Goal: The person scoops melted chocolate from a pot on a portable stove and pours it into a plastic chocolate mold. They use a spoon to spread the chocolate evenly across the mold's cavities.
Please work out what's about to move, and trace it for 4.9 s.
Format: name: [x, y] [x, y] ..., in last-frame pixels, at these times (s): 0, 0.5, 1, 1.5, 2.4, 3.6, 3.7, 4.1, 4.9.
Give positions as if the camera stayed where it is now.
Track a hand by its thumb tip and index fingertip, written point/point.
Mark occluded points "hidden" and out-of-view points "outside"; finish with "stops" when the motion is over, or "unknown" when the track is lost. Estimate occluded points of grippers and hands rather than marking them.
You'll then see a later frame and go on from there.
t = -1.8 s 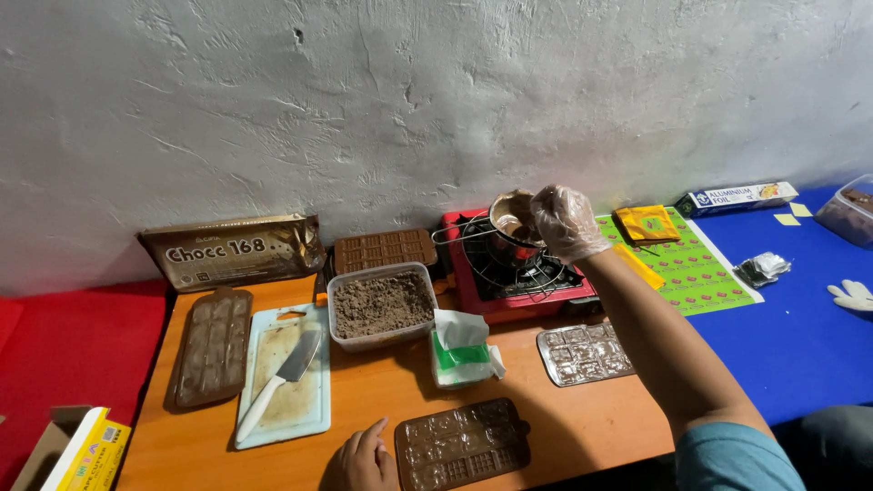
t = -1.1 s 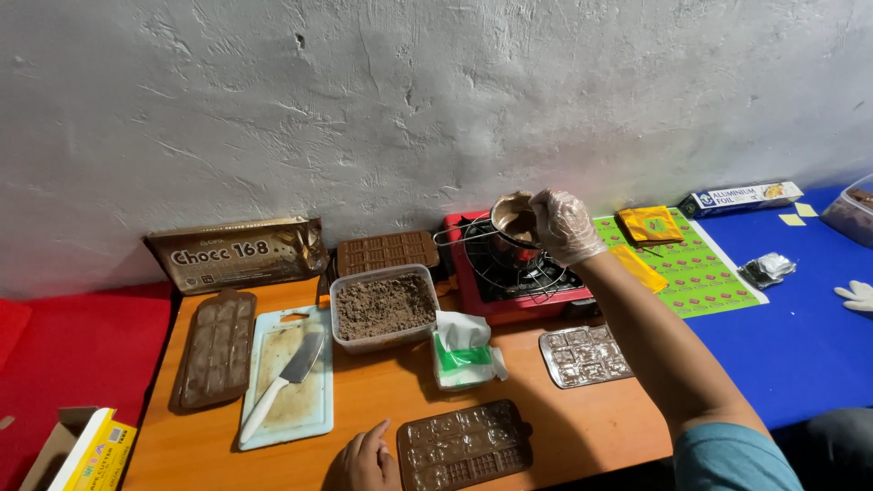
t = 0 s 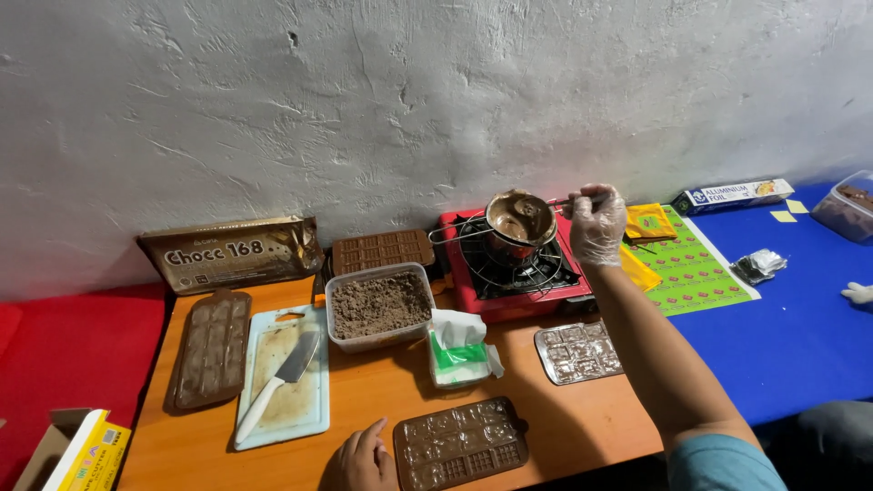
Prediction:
metal spoon: [552, 203] [537, 215] [544, 210] [550, 212] [568, 214] [541, 447] [532, 452] [492, 473] [483, 490]
right hand: [582, 196]/[584, 192] [550, 207]/[545, 204] [577, 199]/[572, 196] [589, 217]/[589, 219] [614, 225]/[613, 222] [583, 441]/[579, 439] [569, 447]/[564, 444] [519, 478]/[512, 474] [510, 487]/[504, 485]

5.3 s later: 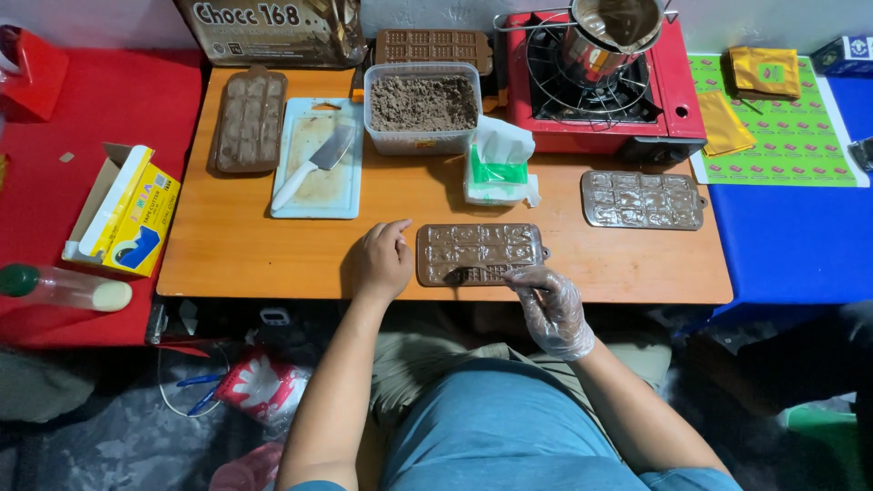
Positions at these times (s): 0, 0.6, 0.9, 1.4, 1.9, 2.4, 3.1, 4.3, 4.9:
metal spoon: [488, 277] [489, 276] [489, 277] [501, 278] [504, 280] [509, 275] [492, 273] [506, 272] [538, 251]
right hand: [518, 282]/[511, 279] [514, 281]/[510, 277] [518, 283]/[512, 280] [526, 284]/[523, 281] [531, 287]/[527, 284] [530, 285]/[527, 282] [508, 279]/[501, 277] [527, 274]/[523, 275] [584, 238]/[586, 231]

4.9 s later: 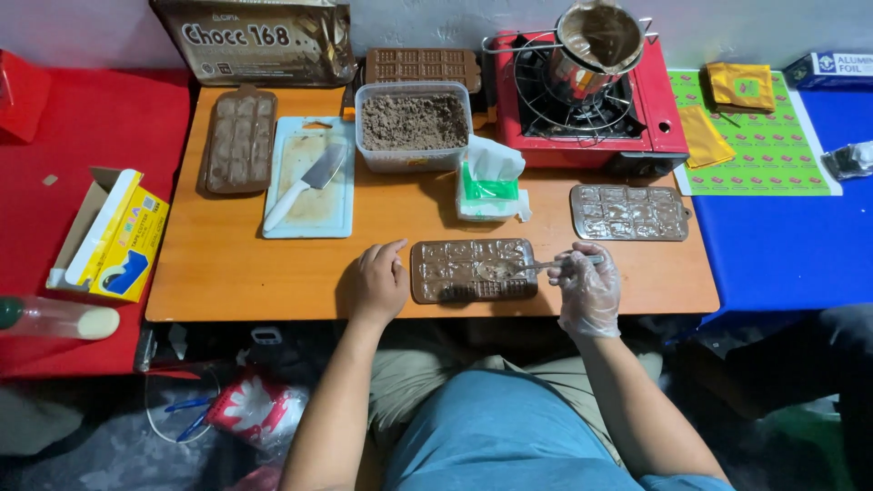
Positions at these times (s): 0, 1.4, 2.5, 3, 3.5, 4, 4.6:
metal spoon: [531, 267] [612, 39] outside outside outside outside [615, 46]
right hand: [575, 254]/[577, 247] [643, 13]/[621, 27] [722, 11]/[720, 7] outside outside outside [642, 19]/[627, 23]

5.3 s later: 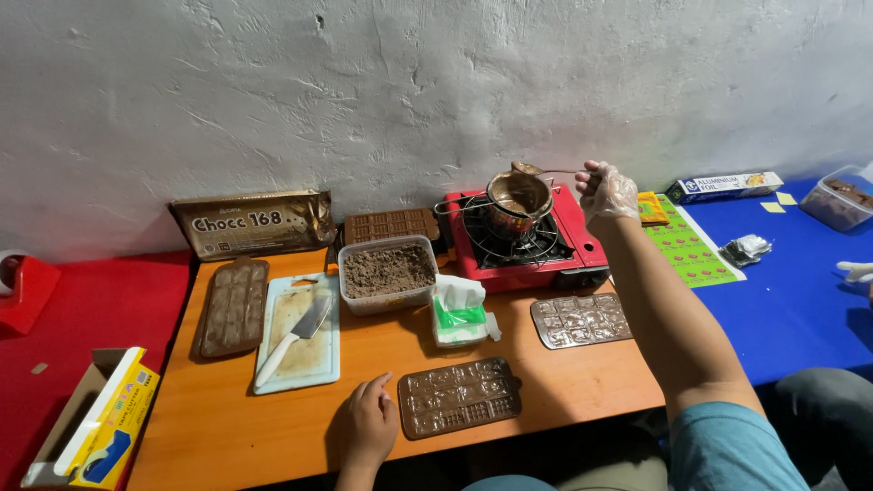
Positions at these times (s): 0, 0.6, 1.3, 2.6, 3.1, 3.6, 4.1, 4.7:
metal spoon: [554, 170] [541, 195] [553, 187] [498, 384] [486, 415] [477, 417] stops
right hand: [596, 170]/[589, 166] [571, 188]/[562, 185] [589, 189]/[586, 185] [540, 378]/[523, 373] [524, 415]/[508, 411] [510, 428]/[495, 418] [508, 430]/[496, 421] [513, 430]/[505, 423]

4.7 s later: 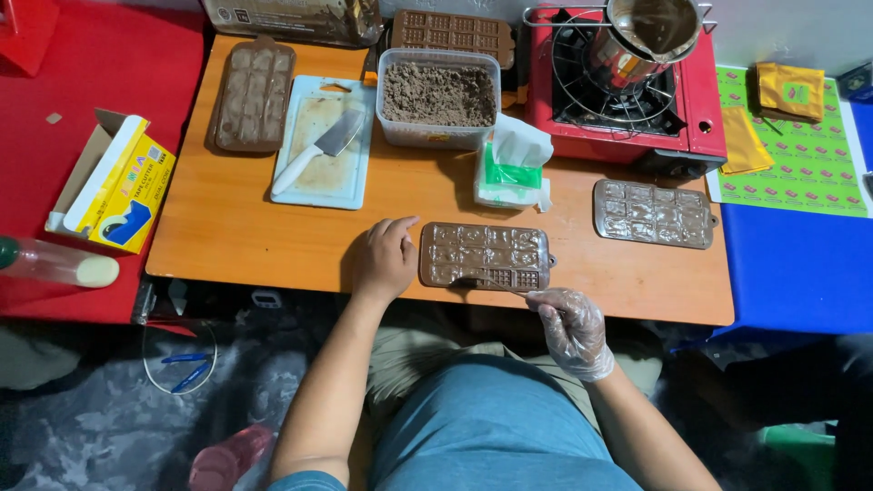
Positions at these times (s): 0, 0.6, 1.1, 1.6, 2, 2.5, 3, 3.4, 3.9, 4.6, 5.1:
metal spoon: [502, 288] [507, 292] [517, 292] [521, 287] [519, 288] [501, 284] [512, 290] [526, 290] [523, 289] [526, 289] [521, 282]
right hand: [539, 305]/[532, 296] [538, 308]/[531, 301] [554, 309]/[542, 303] [559, 302]/[546, 297] [552, 304]/[542, 297] [535, 302]/[526, 294] [546, 309]/[535, 302] [561, 307]/[549, 300] [557, 305]/[547, 299] [561, 303]/[550, 298] [559, 299]/[546, 294]

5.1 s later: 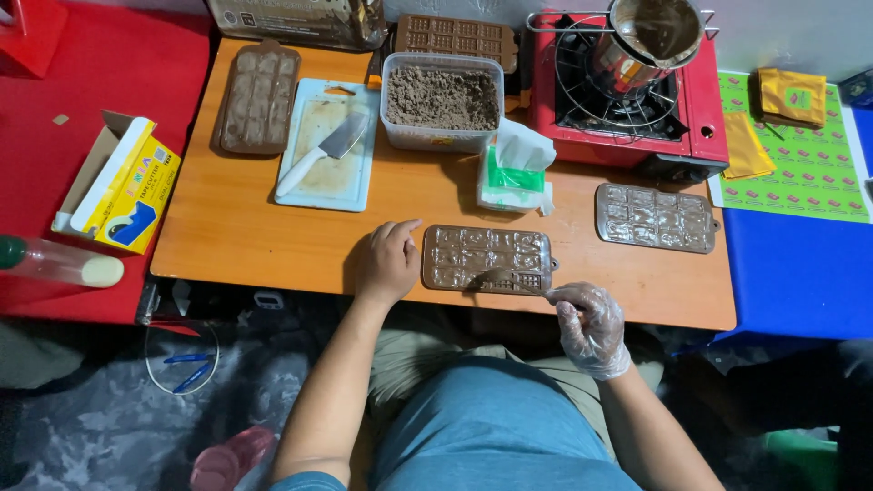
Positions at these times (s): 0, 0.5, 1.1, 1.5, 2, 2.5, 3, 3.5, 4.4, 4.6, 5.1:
metal spoon: [524, 285] [509, 281] [524, 286] [527, 289] [526, 300] [512, 298] [530, 294] [519, 287] [513, 283] [524, 279] [554, 257]
right hand: [562, 302]/[549, 297] [542, 296]/[532, 290] [563, 301]/[552, 296] [566, 304]/[554, 298] [561, 316]/[549, 310] [546, 314]/[536, 308] [568, 312]/[556, 307] [566, 302]/[551, 298] [570, 293]/[552, 292] [575, 285]/[557, 286] [604, 252]/[600, 252]

